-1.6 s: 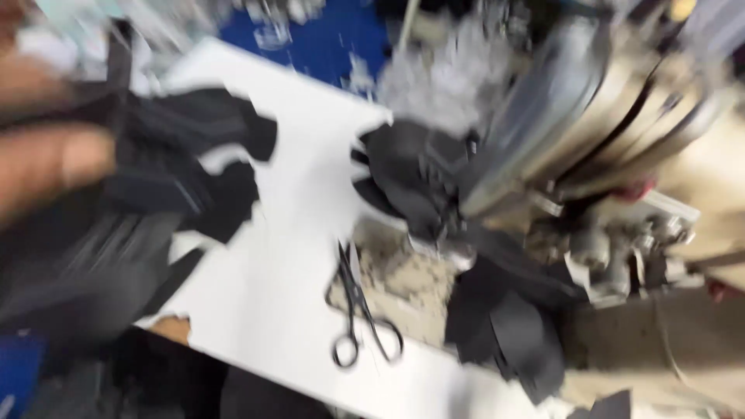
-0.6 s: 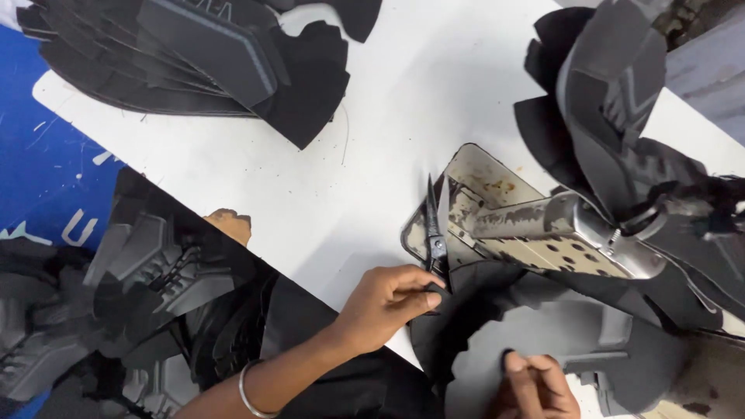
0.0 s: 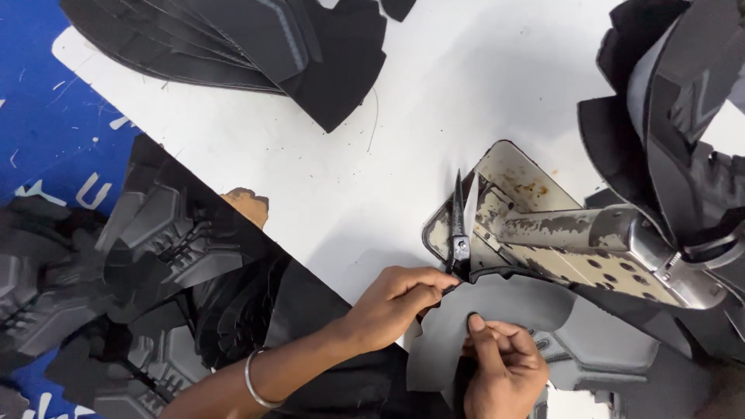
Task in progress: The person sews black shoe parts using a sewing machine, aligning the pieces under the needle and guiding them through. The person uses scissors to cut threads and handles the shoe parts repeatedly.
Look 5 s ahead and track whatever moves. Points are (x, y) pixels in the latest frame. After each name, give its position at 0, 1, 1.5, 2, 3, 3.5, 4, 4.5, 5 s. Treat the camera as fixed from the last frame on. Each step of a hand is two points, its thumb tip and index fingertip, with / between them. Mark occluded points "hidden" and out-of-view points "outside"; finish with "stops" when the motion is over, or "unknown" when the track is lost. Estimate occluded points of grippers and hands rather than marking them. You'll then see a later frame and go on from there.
black shoe upper: (570, 349) (564, 363) outside outside outside outside outside outside outside
curved black toe cap piece: (477, 314) (478, 306) (514, 414) (524, 417) (504, 415) (504, 417) outside outside outside
left hand: (436, 292)/(455, 288) (467, 306)/(458, 280) (432, 415)/(431, 387) (446, 398)/(442, 382) (448, 408)/(458, 413) (448, 411)/(445, 407) outside/(450, 408) outside/(495, 418) outside
right hand: (477, 323)/(482, 325) (460, 321)/(463, 324) outside/(601, 405) outside outside/(603, 416) outside outside outside outside

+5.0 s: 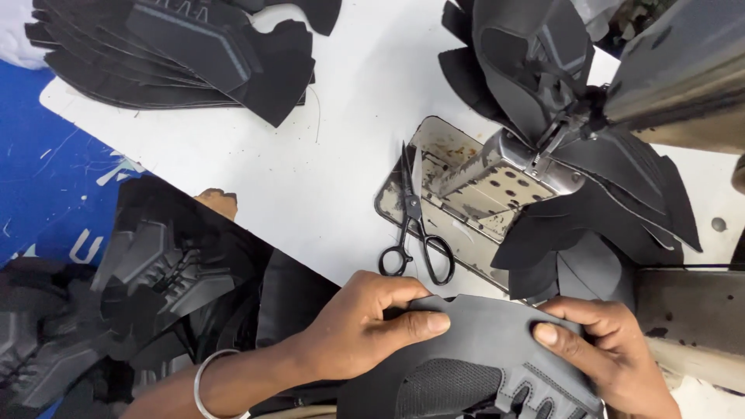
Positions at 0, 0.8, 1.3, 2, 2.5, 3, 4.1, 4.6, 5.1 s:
black-handled scissors: (413, 211) (413, 211) (413, 211) (413, 211) (413, 211) (413, 211) (413, 211) (413, 211) (412, 228)
black shoe upper: (547, 81) (547, 81) (547, 81) (547, 81) (547, 81) (547, 81) (547, 81) (547, 81) (462, 109)
black shoe upper: (489, 390) (499, 395) (521, 374) (498, 240) (501, 235) (524, 214) (586, 193) (581, 193) (608, 185)
curved black toe cap piece: (471, 332) (478, 354) (507, 353) (496, 187) (493, 179) (473, 165) (502, 203) (503, 209) (536, 199)
left hand: (443, 326)/(426, 335) (448, 357)/(431, 352) (456, 363)/(485, 315) (502, 148)/(531, 142) (505, 141)/(532, 134) (498, 142)/(521, 128) (513, 148)/(520, 130) (511, 162)/(518, 137) (427, 143)/(419, 98)
right hand: (538, 331)/(531, 330) (530, 352)/(529, 339) (522, 363)/(520, 343) (591, 190)/(604, 179) (593, 178)/(606, 165) unknown

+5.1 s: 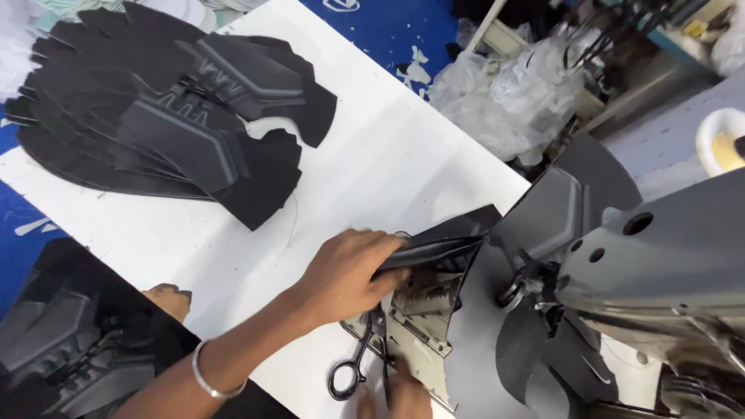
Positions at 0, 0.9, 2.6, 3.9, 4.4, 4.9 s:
black-handled scissors: (375, 332) (420, 311) (390, 403) stops
black shoe upper: (436, 242) (403, 213) outside hidden hidden outside
left hand: (404, 275)/(401, 235) (369, 261)/(376, 256) outside outside outside outside
right hand: (363, 387)/(395, 350) (381, 336)/(401, 316) outside/(492, 414) outside outside outside

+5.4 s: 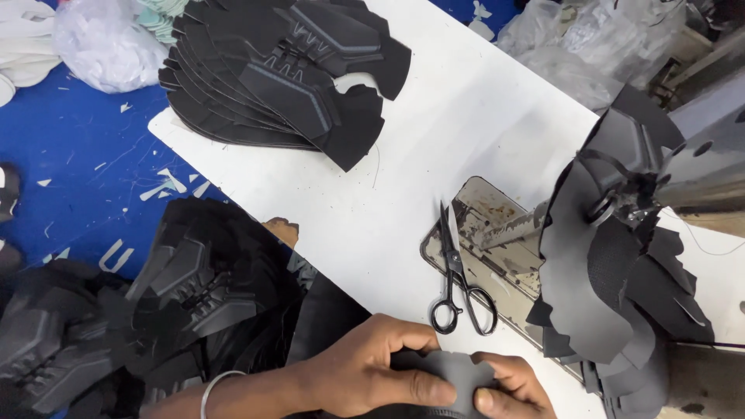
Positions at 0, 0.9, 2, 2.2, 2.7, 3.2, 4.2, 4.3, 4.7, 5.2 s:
black shoe upper: (448, 390) (417, 387) (420, 360) (420, 358) (421, 358) (424, 369) (422, 365) (421, 365) (445, 351) (368, 11)
black shoe upper: (623, 250) (623, 250) (623, 250) (623, 250) (623, 250) (623, 250) (623, 250) (623, 250) (623, 250) (642, 230)
curved black toe cap piece: (567, 265) (567, 265) (567, 265) (567, 265) (567, 265) (567, 265) (567, 265) (567, 265) (567, 265) (582, 227)
left hand: (444, 396)/(442, 387) (421, 326)/(432, 326) (404, 295)/(414, 304) (402, 284)/(413, 292) (400, 283)/(417, 291) (400, 297)/(380, 322) (401, 293)/(406, 304) (408, 307)/(409, 318) (463, 363)/(453, 323) (429, 151)/(412, 77)
right hand: (481, 394)/(458, 378) (474, 329)/(456, 322) (499, 315)/(491, 303) (497, 318)/(475, 306) (502, 321)/(488, 311) (505, 326)/(494, 313) (506, 333)/(498, 316) (502, 347)/(498, 328) (469, 376)/(491, 336) (636, 302)/(715, 265)

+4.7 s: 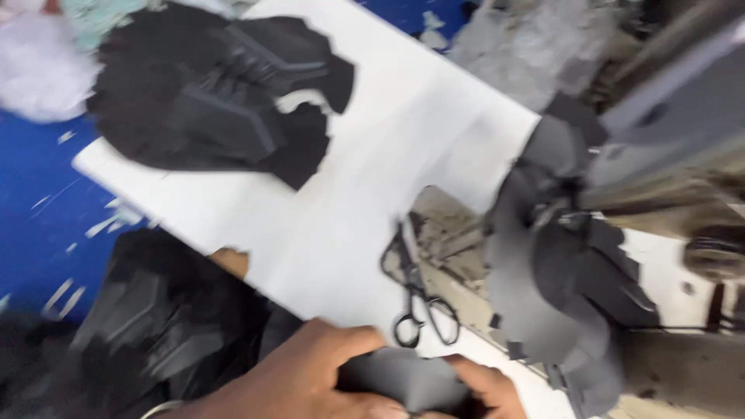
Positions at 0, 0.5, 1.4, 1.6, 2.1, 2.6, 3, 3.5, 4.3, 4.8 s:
black shoe upper: (402, 384) (296, 42) (261, 74) stops
black shoe upper: (565, 262) (568, 256) (555, 255) (556, 255) (563, 248) (563, 246) (560, 248) (560, 249) (555, 255) (553, 255)
curved black toe cap piece: (512, 274) (503, 265) (488, 272) (490, 274) (501, 268) (507, 260) (509, 259) (509, 257) (507, 260) (509, 264)
left hand: (398, 415)/(391, 367) (334, 200)/(314, 123) (484, 261)/(494, 241) (489, 257)/(497, 237) (503, 244)/(509, 227) (501, 271)/(512, 244) (502, 257)/(505, 243) (493, 265)/(503, 246) (493, 266)/(501, 248) (489, 259)/(494, 248)
right hand: (426, 409)/(447, 362) (577, 318)/(643, 277) (564, 334)/(527, 265) (579, 337)/(529, 275) (592, 316)/(535, 255) (582, 315)/(542, 252) (573, 309)/(552, 251) (566, 309)/(548, 252) (564, 322)/(553, 256) (552, 330)/(550, 257)

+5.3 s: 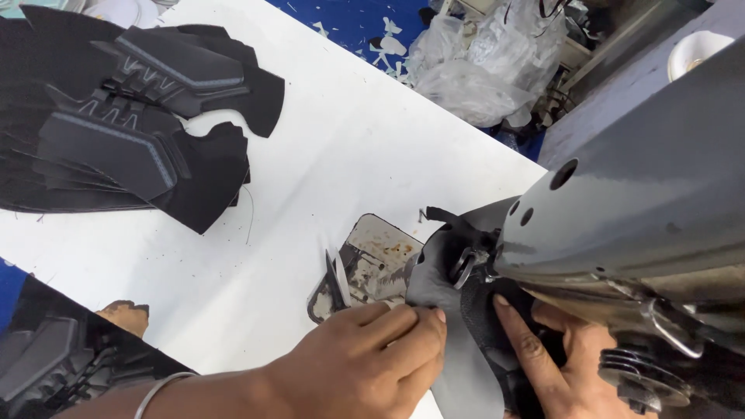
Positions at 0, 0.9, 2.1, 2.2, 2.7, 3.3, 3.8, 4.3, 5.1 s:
black shoe upper: (501, 317) (504, 315) (522, 319) (520, 320) (529, 328) (524, 338) (502, 353) (500, 351) (497, 349)
curved black toe cap piece: (451, 324) (448, 321) (447, 321) (446, 322) (450, 323) (439, 321) (433, 304) (433, 302) (432, 281)
left hand: (422, 345)/(432, 325) (416, 337)/(422, 320) (409, 341)/(428, 321) (403, 339)/(422, 320) (418, 344)/(429, 323) (406, 330)/(426, 309) (404, 311)/(435, 293) (416, 315)/(418, 304) (416, 315)/(402, 289)
right hand: (514, 392)/(509, 303) (540, 371)/(498, 302) (486, 368)/(494, 310) (474, 367)/(497, 309) (412, 414)/(503, 316) (392, 383)/(494, 316) (431, 376)/(490, 333) (453, 372)/(488, 336) (446, 378)/(488, 346)

